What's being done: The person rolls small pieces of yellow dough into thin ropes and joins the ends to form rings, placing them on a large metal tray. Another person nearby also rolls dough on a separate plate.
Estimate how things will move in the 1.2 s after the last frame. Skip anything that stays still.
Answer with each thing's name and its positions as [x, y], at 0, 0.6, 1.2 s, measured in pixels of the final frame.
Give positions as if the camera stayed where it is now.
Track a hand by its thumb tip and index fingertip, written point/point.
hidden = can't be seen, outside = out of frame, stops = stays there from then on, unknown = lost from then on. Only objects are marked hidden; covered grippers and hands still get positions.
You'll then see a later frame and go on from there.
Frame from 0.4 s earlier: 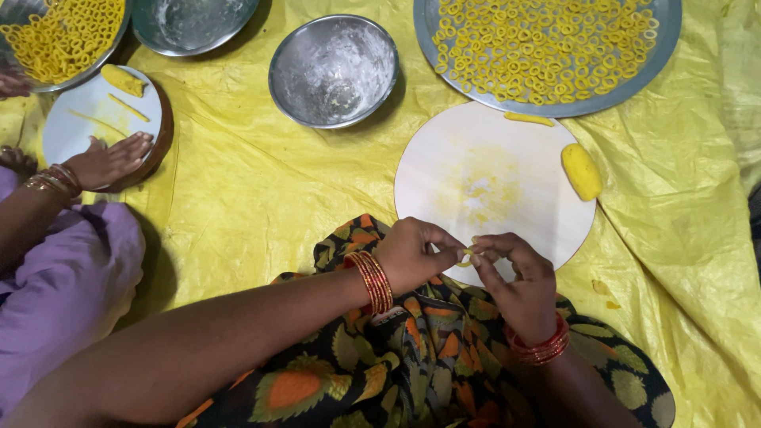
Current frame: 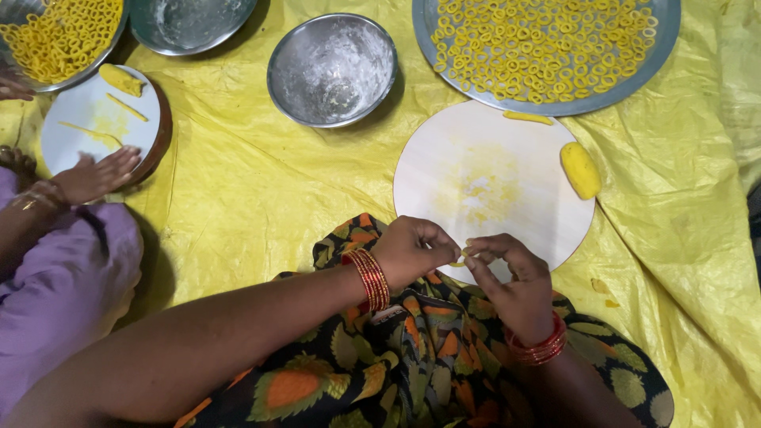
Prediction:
small yellow dough ring: [463, 256] [465, 251] [508, 220]
left hand: [456, 253]/[455, 255] [460, 250]/[455, 255] [454, 241]/[455, 237]
right hand: [471, 261]/[473, 244] [471, 257]/[469, 239] [509, 217]/[506, 200]

